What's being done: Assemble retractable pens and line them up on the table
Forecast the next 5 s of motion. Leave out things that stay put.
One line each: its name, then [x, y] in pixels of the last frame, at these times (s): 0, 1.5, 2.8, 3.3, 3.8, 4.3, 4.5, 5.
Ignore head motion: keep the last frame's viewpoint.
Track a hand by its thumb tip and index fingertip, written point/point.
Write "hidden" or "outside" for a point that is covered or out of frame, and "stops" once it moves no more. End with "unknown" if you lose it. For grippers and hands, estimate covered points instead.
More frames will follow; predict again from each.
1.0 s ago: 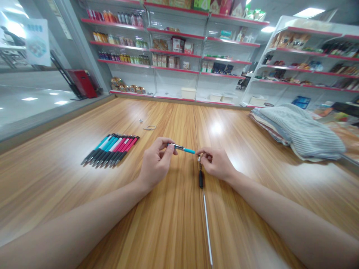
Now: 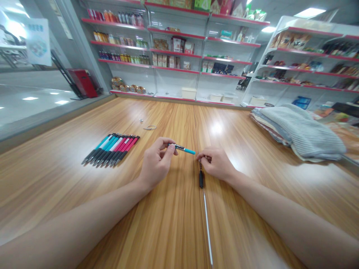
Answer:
teal pen barrel: [184, 149] [184, 150] [187, 152] [188, 151] [192, 153] [191, 149] stops
left hand: [175, 147]/[175, 146] [176, 147]/[176, 146] [179, 148]/[178, 148] [181, 149]/[181, 149] [186, 158]/[186, 156] [183, 152]/[182, 156] [179, 148]/[180, 158] [182, 152]/[185, 152]
right hand: [204, 159]/[197, 160] [205, 159]/[197, 162] [199, 161]/[193, 149] [199, 154]/[197, 155] [204, 154]/[200, 151] [206, 150]/[201, 147] [202, 153]/[197, 148] [197, 156]/[196, 153]

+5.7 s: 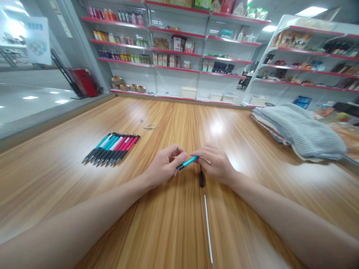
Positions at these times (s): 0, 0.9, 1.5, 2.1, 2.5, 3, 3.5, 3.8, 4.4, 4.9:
teal pen barrel: [188, 162] [222, 130] [184, 168] [189, 206] [199, 223] [196, 226] [199, 229] stops
left hand: [188, 155]/[185, 160] [184, 150]/[187, 149] [190, 166]/[196, 153] [196, 200]/[199, 192] [196, 210]/[201, 208] [191, 206]/[199, 210] [192, 208]/[198, 211] [193, 206]/[198, 209] [193, 207]/[202, 209] [194, 201]/[203, 208]
right hand: [198, 158]/[191, 156] [214, 138]/[207, 140] [202, 153]/[197, 145] [203, 153]/[197, 149] [202, 154]/[196, 151] [202, 154]/[196, 152] [201, 155]/[195, 152] [201, 155]/[196, 154] stops

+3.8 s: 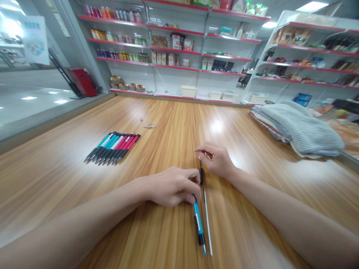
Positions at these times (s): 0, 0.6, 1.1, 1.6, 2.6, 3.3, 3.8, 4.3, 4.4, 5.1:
pink pen with black grip: [130, 147] [130, 147] [130, 147] [130, 147] [130, 147] [130, 147] [138, 151] [139, 154] [141, 155] [190, 146]
left hand: [192, 201]/[197, 205] [193, 202]/[202, 205] [194, 197]/[202, 203] [195, 198]/[203, 203] [194, 189]/[206, 197] [167, 147]/[155, 138] [159, 147]/[157, 134] [158, 153]/[161, 154] [160, 154]/[163, 156] [184, 157]/[185, 158]
right hand: [201, 153]/[195, 152] [200, 154]/[194, 154] [200, 154]/[194, 154] [200, 154]/[195, 154] [200, 152]/[195, 152] [202, 153]/[196, 153] [203, 153]/[197, 153] [202, 153]/[197, 153] [202, 153]/[196, 153] [201, 153]/[197, 138]

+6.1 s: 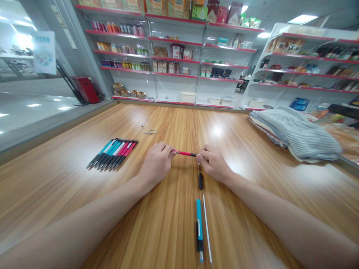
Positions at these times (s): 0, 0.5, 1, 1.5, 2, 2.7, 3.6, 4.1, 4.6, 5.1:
pink pen with black grip: [184, 153] [181, 164] [181, 165] [180, 166] [181, 162] [181, 162] [183, 163] stops
left hand: [176, 153]/[175, 153] [183, 166]/[182, 169] [181, 167]/[181, 172] [181, 166]/[179, 175] [186, 163]/[183, 166] [185, 164]/[182, 167] [184, 166]/[188, 163] [183, 166]/[186, 164] [183, 167]/[190, 163] [181, 168]/[191, 163]
right hand: [198, 156]/[200, 163] [193, 164]/[197, 169] [193, 164]/[195, 170] [193, 165]/[194, 169] [194, 163]/[196, 167] [194, 163]/[197, 169] [197, 161]/[198, 167] [199, 161]/[196, 161] stops

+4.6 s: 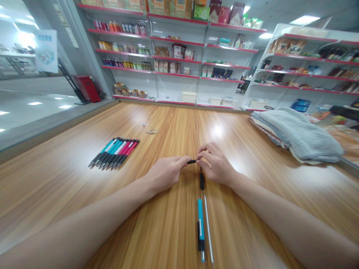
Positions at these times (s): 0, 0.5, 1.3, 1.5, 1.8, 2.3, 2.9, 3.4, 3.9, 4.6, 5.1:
right hand: [200, 161]/[197, 160] [200, 162]/[197, 161] [206, 155]/[203, 156] [206, 156]/[202, 156] [206, 157]/[202, 157] [206, 158]/[202, 153] [205, 158]/[200, 154] [205, 158]/[200, 154] [205, 157]/[200, 154] [208, 155]/[201, 152] [195, 166]/[192, 165]

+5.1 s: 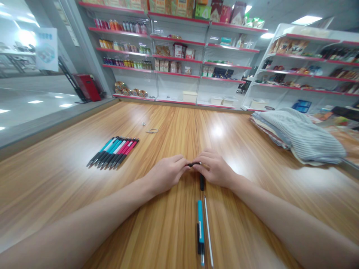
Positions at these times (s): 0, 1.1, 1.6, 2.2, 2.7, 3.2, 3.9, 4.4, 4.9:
left hand: [187, 167]/[189, 168] [187, 165]/[182, 176] [188, 167]/[191, 167] stops
right hand: [195, 167]/[192, 165] [198, 166]/[194, 164] [198, 165]/[199, 166] [199, 164]/[201, 165] [200, 163]/[200, 162] [200, 163]/[201, 164] [200, 163]/[200, 162] [200, 163]/[201, 163] [201, 161]/[203, 167]

